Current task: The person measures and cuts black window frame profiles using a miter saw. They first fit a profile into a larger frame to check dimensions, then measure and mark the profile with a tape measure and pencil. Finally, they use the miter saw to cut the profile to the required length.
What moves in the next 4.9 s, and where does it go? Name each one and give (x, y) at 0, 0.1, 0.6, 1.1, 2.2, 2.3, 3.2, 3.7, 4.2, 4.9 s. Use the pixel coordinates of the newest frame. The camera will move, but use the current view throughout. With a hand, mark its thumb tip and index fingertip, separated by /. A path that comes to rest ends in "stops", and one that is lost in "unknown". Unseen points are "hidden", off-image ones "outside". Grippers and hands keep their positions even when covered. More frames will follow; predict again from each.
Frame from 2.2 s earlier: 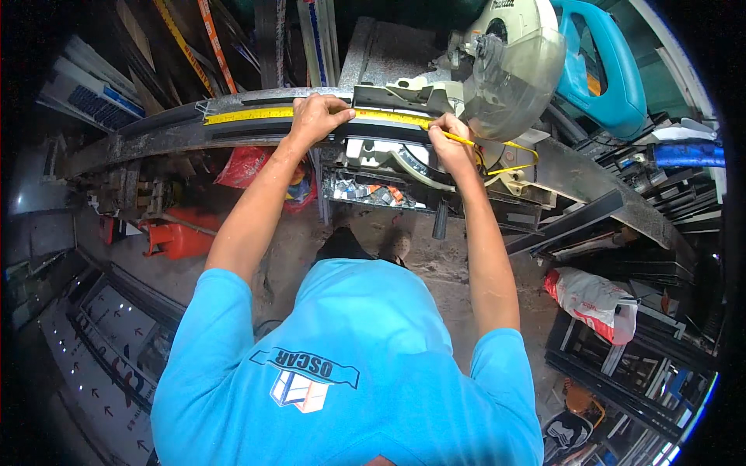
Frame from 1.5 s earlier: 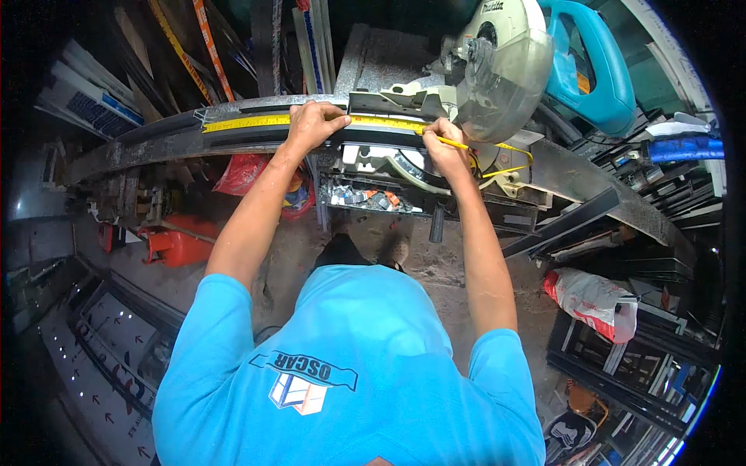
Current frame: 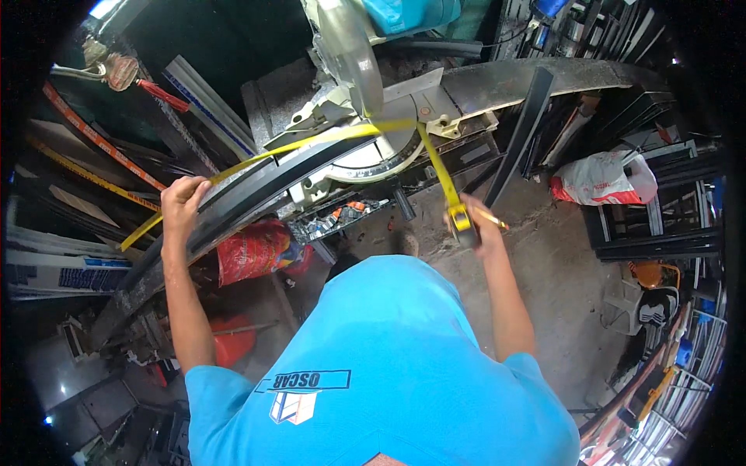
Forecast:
yellow tape measure: (463, 224) (469, 259) (463, 286) (438, 234) (447, 179) (447, 175) (426, 198) (441, 169) stops
yellow pencil: (490, 218) (487, 228) (472, 274) (458, 225) hidden hidden hidden (479, 204) (492, 177) hidden
black frame profile with orange underside: (274, 181) (274, 181) (274, 181) (274, 181) (281, 210) (287, 219) (275, 214) (275, 174) (284, 159) (286, 162)
left hand: (206, 183)/(204, 183) (206, 191)/(201, 190) (200, 194)/(195, 191) (377, 240)/(364, 237) (268, 230)/(273, 198) (261, 241)/(267, 209) (267, 218)/(268, 200) (275, 173)/(274, 159) (293, 158)/(283, 141) (313, 152)/(305, 139)
right hand: (469, 204)/(457, 197) (469, 238)/(456, 236) (452, 275)/(449, 277) (436, 232)/(441, 224) (439, 173)/(441, 157) (440, 177)/(439, 164) (408, 192)/(407, 157) (462, 212)/(468, 186) (471, 190)/(471, 161) outside

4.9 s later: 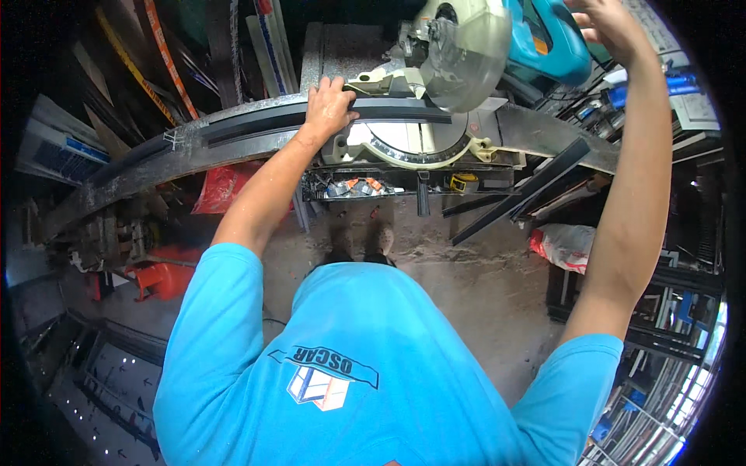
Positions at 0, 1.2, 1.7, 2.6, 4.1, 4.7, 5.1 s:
yellow pencil: hidden (559, 98) (557, 103) (583, 108) (572, 111) (559, 121) (546, 128)
miter saw with teal handle: (490, 49) (469, 79) (470, 81) (472, 81) (471, 83) (466, 88) (465, 93)
right hand: outside (529, 68)/(531, 83) (527, 73)/(530, 84) (553, 62)/(518, 74) (545, 71)/(524, 90) (540, 80)/(516, 98) (533, 90)/(508, 105)

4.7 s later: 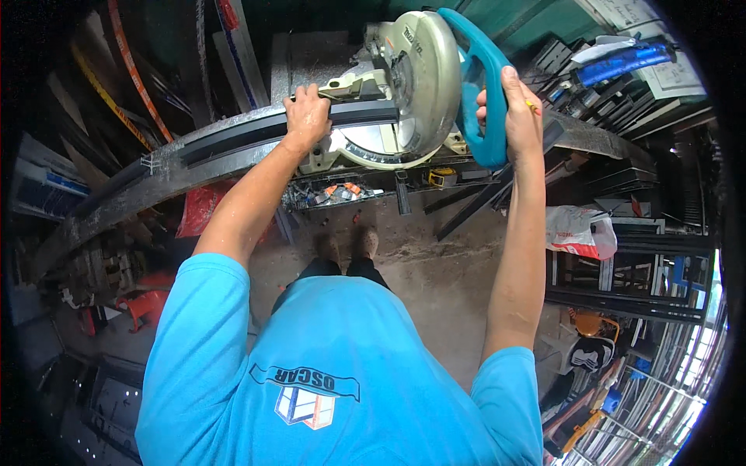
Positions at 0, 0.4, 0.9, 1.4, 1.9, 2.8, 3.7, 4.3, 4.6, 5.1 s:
yellow pencil: (532, 106) (519, 115) (507, 129) (499, 138) (496, 138) (489, 142) (486, 138) stops
black frame profile with orange underside: (288, 123) (286, 124) (284, 123) (282, 123) (280, 119) (276, 119) (251, 139) (269, 174) (275, 190) (283, 203)
miter saw with teal handle: (437, 84) (436, 88) (433, 96) (431, 98) (432, 98) (431, 100) (426, 98) stops
left hand: (326, 123)/(325, 108) (325, 123)/(322, 108) (324, 122)/(321, 108) (322, 122)/(320, 107) (321, 122)/(318, 107) (320, 122)/(318, 103) (283, 139)/(281, 122) (283, 164)/(285, 144) (284, 182)/(286, 164) (290, 192)/(296, 183)
right hand: (510, 68)/(487, 89) (503, 79)/(480, 96) (497, 95)/(474, 108) (492, 105)/(469, 119) (486, 106)/(468, 116) (481, 111)/(463, 113) (462, 118)/(465, 114) (469, 111)/(472, 111) stops

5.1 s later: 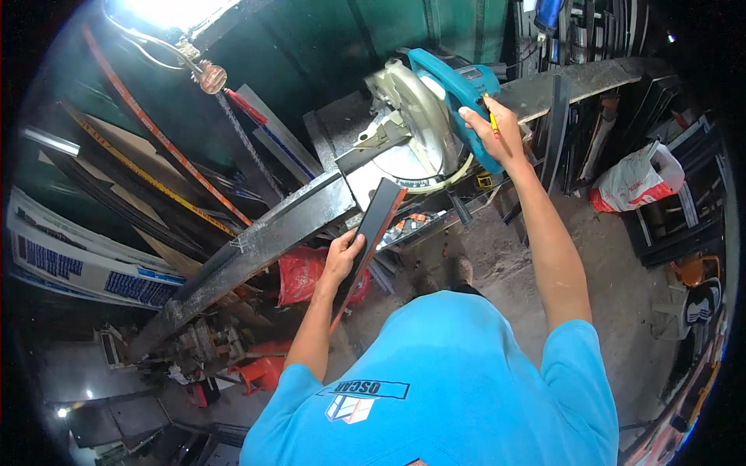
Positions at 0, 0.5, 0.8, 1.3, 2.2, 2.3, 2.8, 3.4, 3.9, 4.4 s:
yellow pencil: (492, 119) (493, 119) (494, 122) (505, 137) (512, 138) (511, 138) (511, 138) (510, 135) (508, 117) (497, 38)
black frame profile with orange underside: (360, 247) (362, 250) (367, 250) (372, 260) (373, 282) (374, 284) (378, 291) stops
miter saw with teal handle: (428, 116) (430, 115) (430, 118) (438, 115) (438, 112) (437, 112) (437, 112) (433, 110) (433, 110) (413, 68)
left hand: (362, 236)/(367, 228) (360, 235)/(367, 232) (366, 239)/(371, 235) (372, 250)/(377, 246) (377, 266)/(380, 261) (378, 267)/(382, 263) (383, 276)/(386, 271) unknown
right hand: (465, 110)/(472, 109) (465, 112)/(473, 111) (467, 112)/(473, 109) (477, 121)/(482, 122) (485, 120)/(484, 119) (483, 120)/(482, 117) (482, 118)/(483, 117) (482, 117)/(481, 116) (477, 104)/(478, 105) (460, 28)/(463, 19)

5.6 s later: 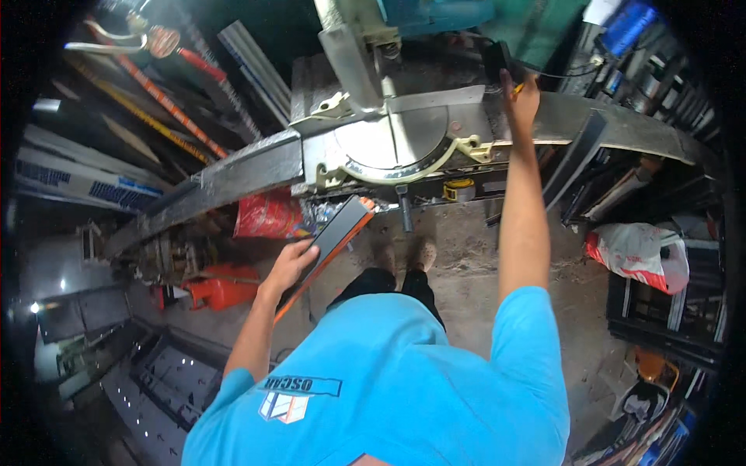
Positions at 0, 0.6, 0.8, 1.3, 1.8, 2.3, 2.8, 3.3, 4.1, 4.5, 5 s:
yellow pencil: (518, 89) (430, 214) (451, 216) (446, 217) (450, 226) (441, 275) hidden hidden (311, 244) (376, 220) (505, 214)
black frame profile with orange underside: (321, 250) (331, 246) (333, 245) (308, 243) (275, 220) (197, 213) (192, 199) (175, 203) stops
black frame profile: hidden hidden hidden hidden hidden hidden hidden (399, 192) (294, 247) (283, 250) (317, 162)
left hand: (317, 248)/(322, 246) (353, 214)/(359, 223) (361, 204)/(368, 208) (341, 257)/(342, 217) (285, 238)/(288, 208) (214, 207)/(209, 194) (197, 205)/(194, 190) (298, 296)/(300, 293) (315, 313)/(294, 309) (274, 267)/(266, 241) (299, 175)/(298, 155)
right hand: (506, 70)/(517, 72) (404, 204)/(409, 201) (426, 193)/(421, 201) (417, 186)/(403, 192) (439, 206)/(428, 216) (422, 270)/(435, 282) (373, 267)/(382, 265) (342, 192)/(341, 195) (301, 252)/(306, 248) (342, 209)/(347, 218) (489, 195)/(487, 197)

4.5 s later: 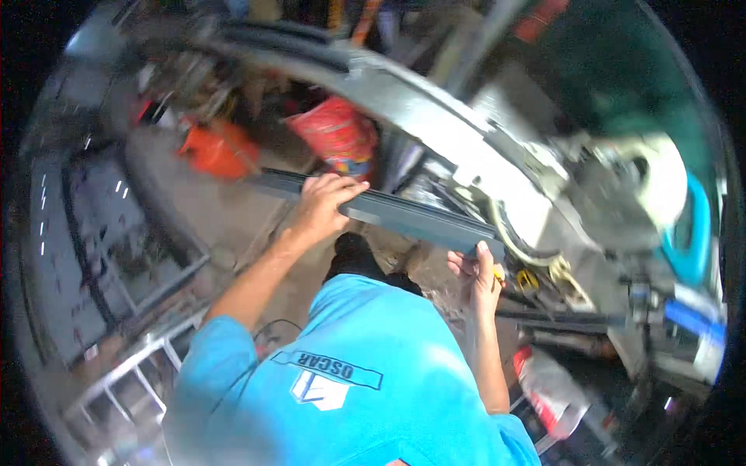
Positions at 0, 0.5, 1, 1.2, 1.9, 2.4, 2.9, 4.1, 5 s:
yellow tape measure: (527, 280) (527, 280) (522, 278) (539, 289) (555, 276) (571, 255) (565, 242) hidden (524, 279)
yellow pencil: (499, 276) (545, 326) (542, 274) (552, 299) (576, 269) (590, 247) (581, 237) (519, 265) hidden
black frame profile: (379, 210) (467, 162) (475, 161) (469, 159) (469, 159) (453, 150) (446, 144) (467, 133) (465, 130)
left hand: (346, 212)/(366, 184) (446, 157)/(464, 143) (479, 172)/(491, 149) (508, 248)/(505, 234) (433, 119)/(428, 120) (362, 64)/(355, 69) (354, 56)/(349, 60) (479, 154)/(492, 143) (490, 159)/(500, 148)
right hand: (482, 242)/(468, 243) (548, 309)/(543, 306) (516, 277)/(532, 273) (535, 285)/(547, 289) (542, 276)/(557, 259) (557, 262)/(570, 250) (553, 250)/(568, 235) (508, 274)/(522, 259) (720, 208)/(706, 204)

